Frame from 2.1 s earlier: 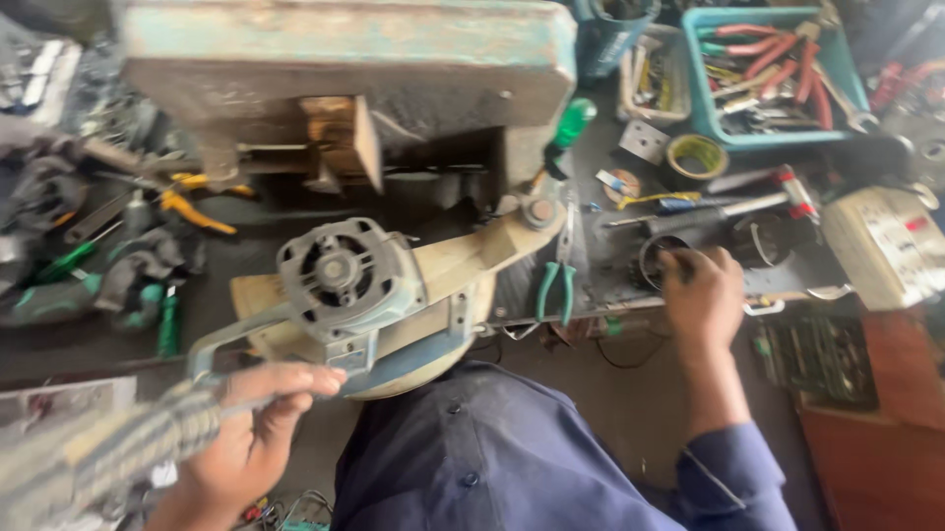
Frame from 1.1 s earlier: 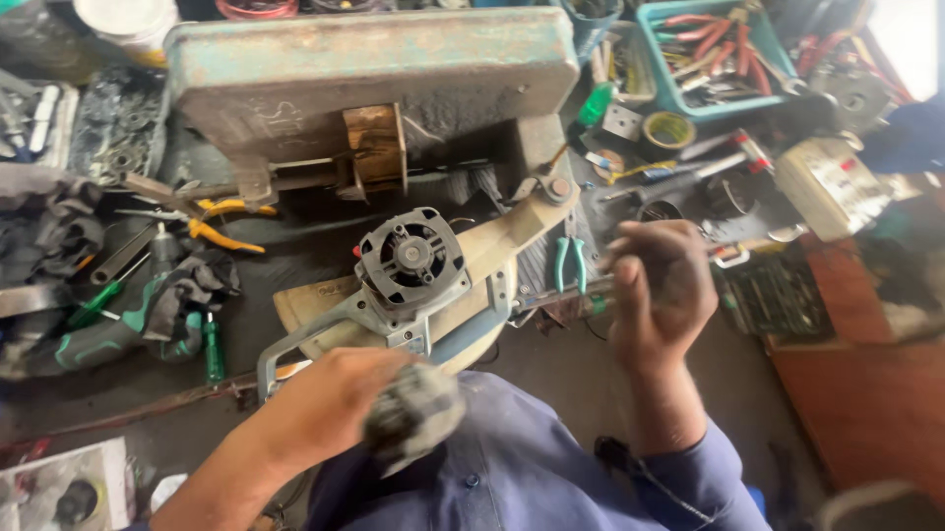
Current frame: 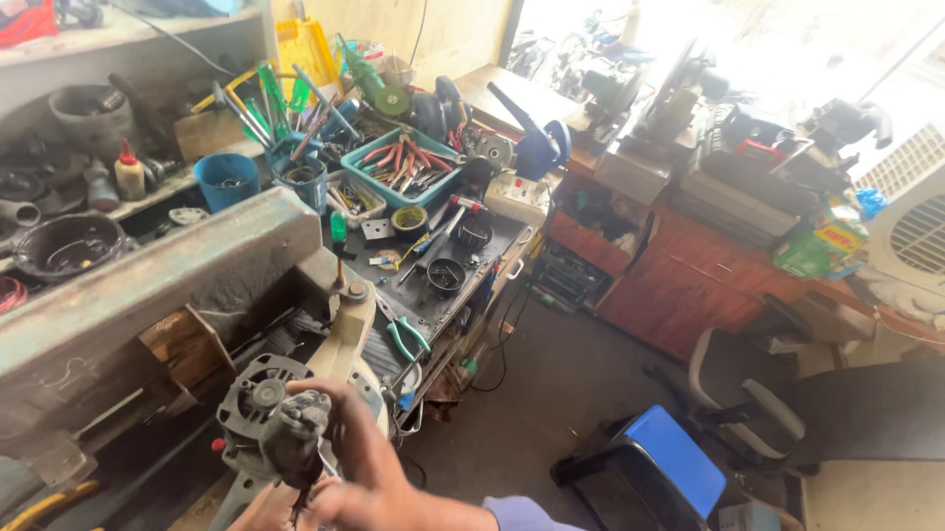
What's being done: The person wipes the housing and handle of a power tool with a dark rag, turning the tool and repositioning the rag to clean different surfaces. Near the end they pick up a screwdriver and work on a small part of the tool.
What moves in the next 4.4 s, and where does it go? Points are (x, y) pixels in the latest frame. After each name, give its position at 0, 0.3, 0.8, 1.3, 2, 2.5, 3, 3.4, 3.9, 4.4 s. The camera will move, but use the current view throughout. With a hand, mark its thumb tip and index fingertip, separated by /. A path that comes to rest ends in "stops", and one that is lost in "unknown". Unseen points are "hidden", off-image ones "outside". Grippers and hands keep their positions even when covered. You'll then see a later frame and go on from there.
long screwdriver with rag-wrapped handle: (298, 440) (306, 461) (307, 428) (291, 436) (288, 479) (281, 495) (315, 501) (325, 455) (373, 441) (366, 444)
left hand: (327, 476)/(325, 456) (360, 427)/(355, 413) (310, 501)/(301, 462) (327, 478)/(315, 436) (324, 498)/(325, 473) (315, 520)/(311, 491) (314, 521)/(300, 505) (319, 520)/(314, 498) (324, 521)/(307, 499) (328, 512)/(306, 508)
right hand: (302, 502)/(299, 401) (300, 494)/(289, 462) (314, 488)/(314, 460) (312, 492)/(302, 490) (313, 507)/(310, 491) (318, 512)/(310, 494) (317, 510)/(320, 491) (323, 497)/(318, 483) (333, 494)/(335, 464) (335, 490)/(329, 483)

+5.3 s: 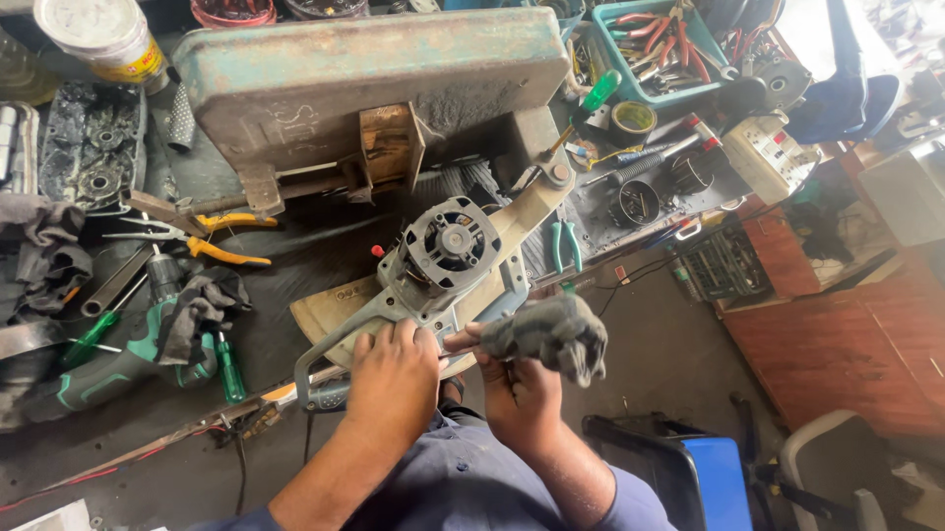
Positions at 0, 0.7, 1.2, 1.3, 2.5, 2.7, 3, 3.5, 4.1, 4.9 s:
long screwdriver with rag-wrapped handle: (532, 333) (552, 287) (509, 318) (511, 316) (531, 286) (538, 260) (503, 269) (528, 289) (504, 277) (524, 283)
left hand: (447, 372)/(424, 351) (389, 331)/(390, 321) (429, 435)/(438, 425) (441, 428)/(450, 397) (423, 371)/(421, 388) (424, 371)/(420, 387) (424, 370)/(421, 388) (425, 368)/(418, 391) (428, 370)/(415, 404) (426, 371)/(419, 393)
right hand: (483, 348)/(474, 330) (495, 307)/(491, 287) (468, 322)/(458, 319) (466, 324)/(453, 317) (559, 301)/(581, 249) (569, 268)/(585, 223) (537, 287)/(549, 233) (567, 308)/(574, 263) (582, 271)/(504, 266) (557, 314)/(505, 263)

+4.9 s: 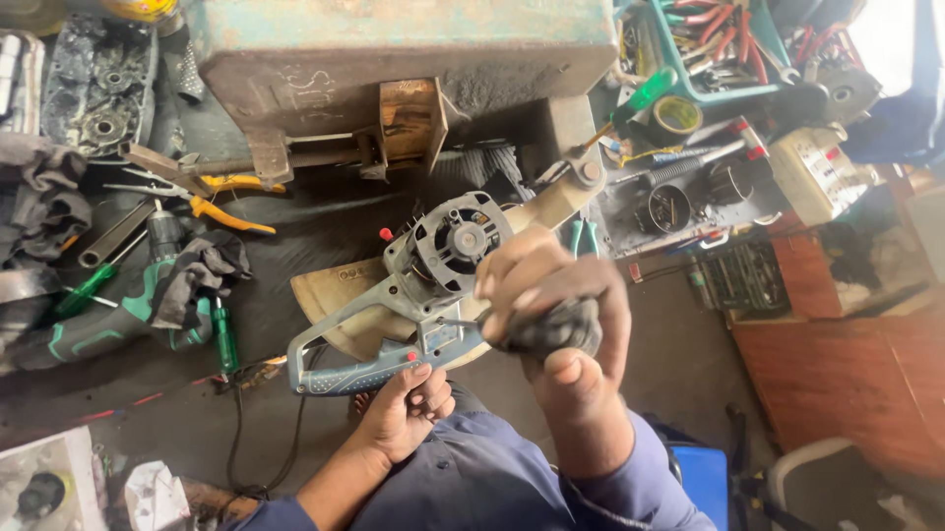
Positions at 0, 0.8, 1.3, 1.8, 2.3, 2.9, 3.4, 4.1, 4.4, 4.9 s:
long screwdriver with rag-wrapped handle: (539, 327) (588, 358) (558, 315) (530, 296) (512, 309) (494, 308) (468, 282) (458, 297) (454, 314) (471, 307)
left hand: (423, 366)/(413, 386) (422, 355)/(417, 386) (443, 397)/(440, 393) (590, 415)/(591, 328) (596, 424)/(546, 291) (517, 367)/(496, 315) (493, 344)/(475, 313) (495, 334)/(467, 306) (472, 356)/(478, 321) (483, 354)/(478, 320)
right hand: (573, 376)/(520, 295) (654, 323)/(522, 321) (677, 291)/(500, 300) (584, 252)/(454, 278) (485, 343)/(462, 308) (462, 327)/(462, 318) (463, 328)/(464, 318) (465, 323)/(464, 310) (459, 333)/(462, 316) (457, 331)/(455, 319)

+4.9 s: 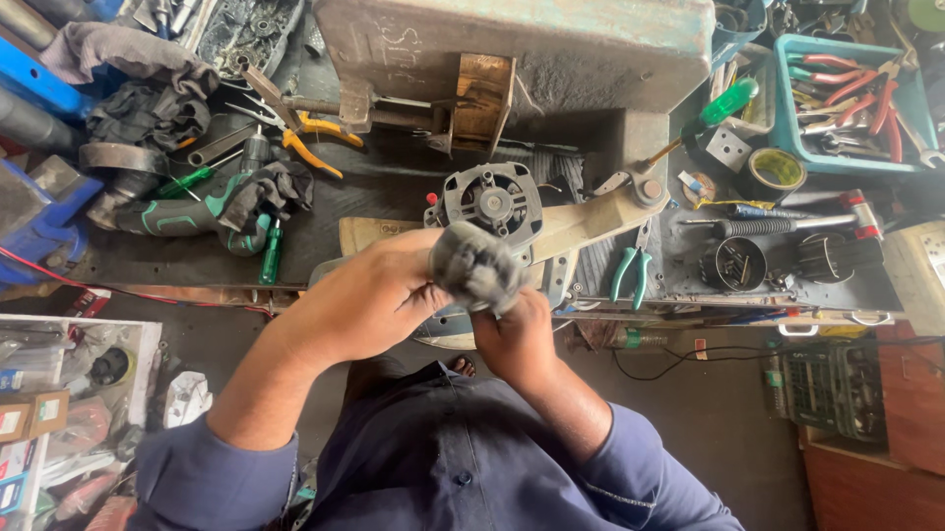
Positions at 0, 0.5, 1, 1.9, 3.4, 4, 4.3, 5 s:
long screwdriver with rag-wrapped handle: (478, 270) (468, 250) (463, 266) (586, 318) (280, 72) (383, 201) (432, 246) (677, 407)
left hand: (470, 307)/(474, 271) (476, 306)/(475, 258) (486, 295)/(460, 265) (379, 258)/(371, 234) (407, 233)/(412, 229) (384, 273)/(383, 252) (387, 268)/(386, 251) (342, 211)/(364, 211)
right hand: (465, 299)/(465, 284) (465, 296)/(464, 282) (463, 300)/(467, 281) (477, 301)/(476, 265) (366, 104)/(382, 109) (411, 157)/(393, 170) (426, 184)/(395, 185) (738, 459)/(716, 381)

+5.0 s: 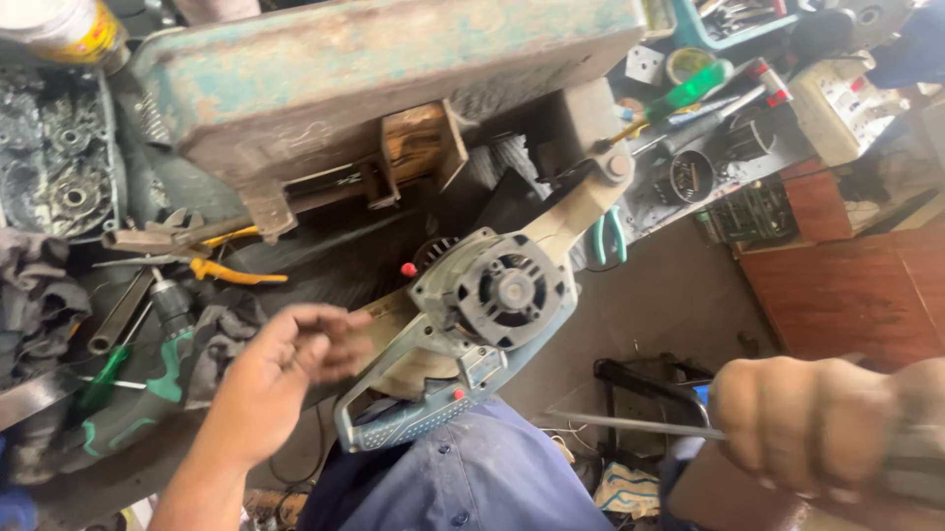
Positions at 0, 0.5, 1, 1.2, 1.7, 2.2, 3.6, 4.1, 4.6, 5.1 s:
long screwdriver with rag-wrapped handle: (797, 445) (611, 432) (745, 230) (723, 185) (639, 126) (648, 201) stops
green-handled screwdriver: (255, 388) (255, 388) (255, 388) (255, 388) (255, 388) (255, 388) (426, 393) (389, 444) (383, 439) (379, 411)
left hand: (332, 342)/(352, 327) (568, 407)/(562, 393) (622, 369)/(614, 352) (605, 374)/(600, 356) (545, 364)/(547, 349) (402, 402)/(394, 386) (407, 479)/(418, 429) (375, 506)/(370, 467) (356, 509)/(355, 469) (384, 453)/(384, 422)
right hand: (923, 530)/(869, 459) (580, 413)/(597, 394) (709, 235)/(720, 218) (693, 201)/(715, 182) (615, 124)/(633, 86) outside (447, 403)/(423, 390) (578, 427)/(558, 414) (456, 485)/(425, 461) (429, 487)/(403, 464)

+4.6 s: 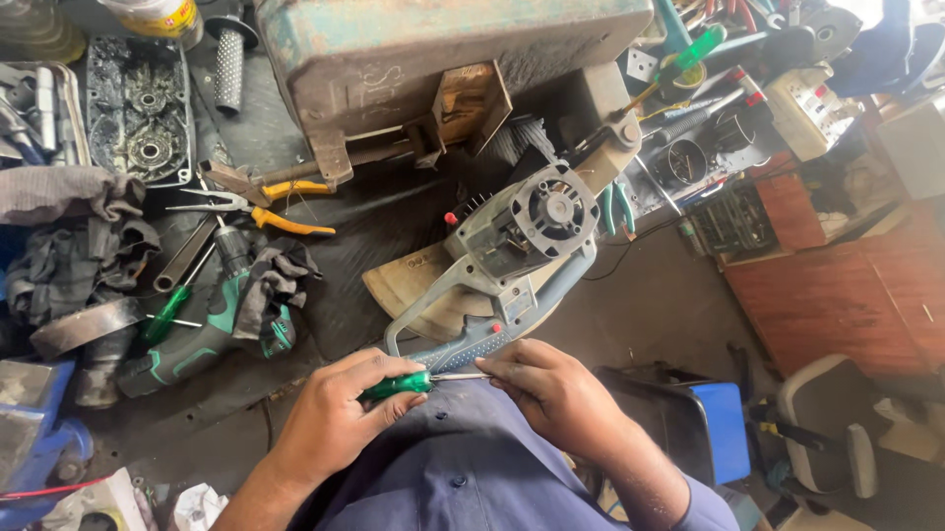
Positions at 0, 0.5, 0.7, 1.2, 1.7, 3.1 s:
green-handled screwdriver: (421, 381) (411, 365) (435, 352) (456, 362) (500, 265) (506, 261)
left hand: (421, 400)/(418, 370) (429, 381)/(427, 356) (433, 367)/(442, 338) (489, 379)/(513, 287) (484, 285)/(480, 260) (478, 267)/(480, 257)
right hand: (505, 388)/(478, 366) (481, 391)/(459, 367) (485, 375)/(483, 363) (467, 372)/(466, 348) (479, 274)/(480, 235) (525, 256)/(501, 240)

